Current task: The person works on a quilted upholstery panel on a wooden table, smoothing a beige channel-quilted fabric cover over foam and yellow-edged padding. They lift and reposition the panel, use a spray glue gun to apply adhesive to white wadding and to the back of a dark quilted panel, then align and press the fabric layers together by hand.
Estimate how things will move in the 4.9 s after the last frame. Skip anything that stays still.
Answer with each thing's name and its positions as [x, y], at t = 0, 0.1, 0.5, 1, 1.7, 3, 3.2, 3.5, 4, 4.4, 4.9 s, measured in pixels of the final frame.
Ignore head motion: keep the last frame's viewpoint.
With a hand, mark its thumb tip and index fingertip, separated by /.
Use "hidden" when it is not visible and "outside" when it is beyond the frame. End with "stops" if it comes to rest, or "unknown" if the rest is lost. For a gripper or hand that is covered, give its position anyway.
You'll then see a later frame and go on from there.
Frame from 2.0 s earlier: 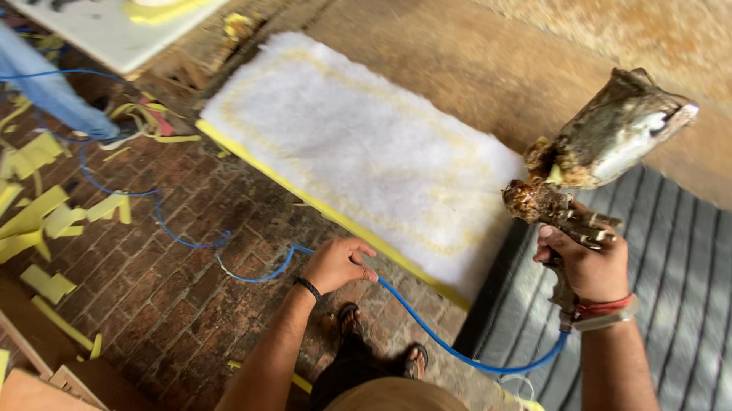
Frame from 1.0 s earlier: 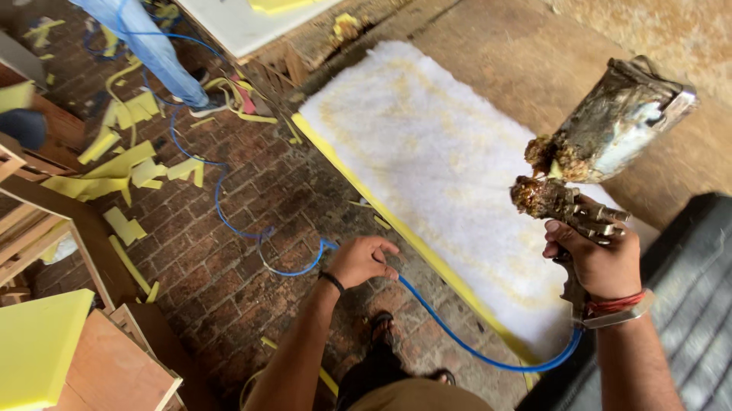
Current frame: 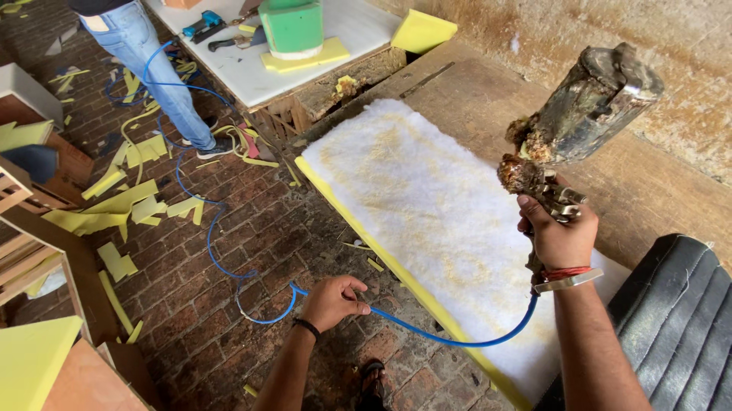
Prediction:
metal spray glue gun: [563, 140] [574, 152] [667, 260] [564, 124] [558, 181] outside [698, 306] [498, 169] [379, 88] [363, 96] [354, 107]
blue air hose: [294, 289] [303, 286] [355, 271] [299, 275] [320, 268] [361, 280] [344, 261] [280, 238] [247, 221] [253, 242] [300, 303]
left hand: [369, 309]/[364, 289] [376, 308]/[372, 288] [426, 336]/[428, 310] [367, 288]/[362, 271] [380, 302]/[380, 280] [418, 354]/[427, 328] [384, 309]/[394, 287] [313, 254]/[319, 235] [233, 192]/[233, 181] [218, 184]/[219, 180] [273, 162]/[282, 160]
right hand: [523, 199]/[536, 183] [537, 208]/[545, 200] [613, 302]/[628, 282] [525, 174]/[536, 162] [530, 232]/[541, 215] [682, 405]/[704, 400] [630, 338]/[653, 331] [481, 216]/[487, 217] [374, 123]/[384, 131] [353, 119]/[376, 119] [343, 187]/[357, 189]

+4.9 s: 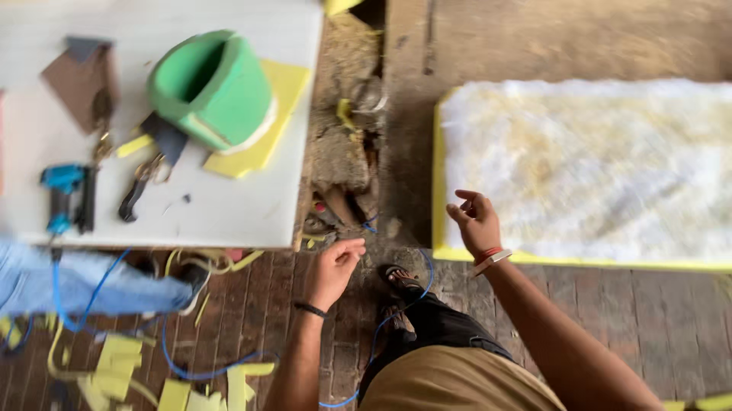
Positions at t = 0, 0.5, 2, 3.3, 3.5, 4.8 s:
left hand: [359, 254]/[361, 242] [591, 295]/[585, 289] outside outside outside unknown
right hand: [450, 207]/[460, 194] outside outside outside outside unknown

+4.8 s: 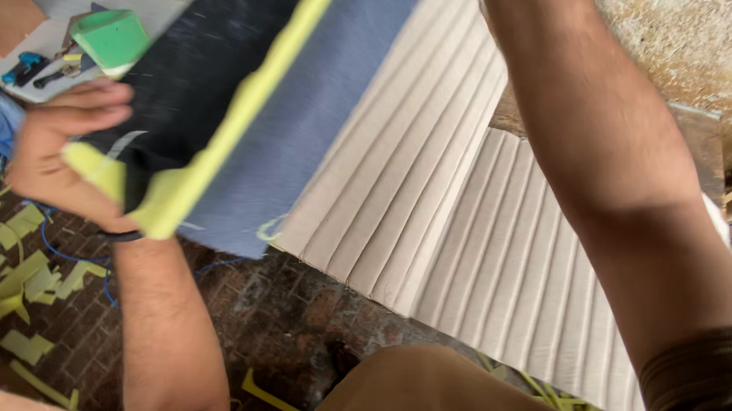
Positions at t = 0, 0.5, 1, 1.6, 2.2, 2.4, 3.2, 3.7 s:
beige and dark quilted fabric cover: [366, 171] [207, 127] [255, 145] [238, 142] [295, 181] [277, 172] [308, 192] [308, 192]
left hand: [117, 100]/[119, 103] outside [110, 159]/[106, 157] [163, 134]/[180, 133] [202, 162]/[201, 162] [194, 159]/[190, 143] [277, 175]/[289, 153] [317, 140]/[325, 131]

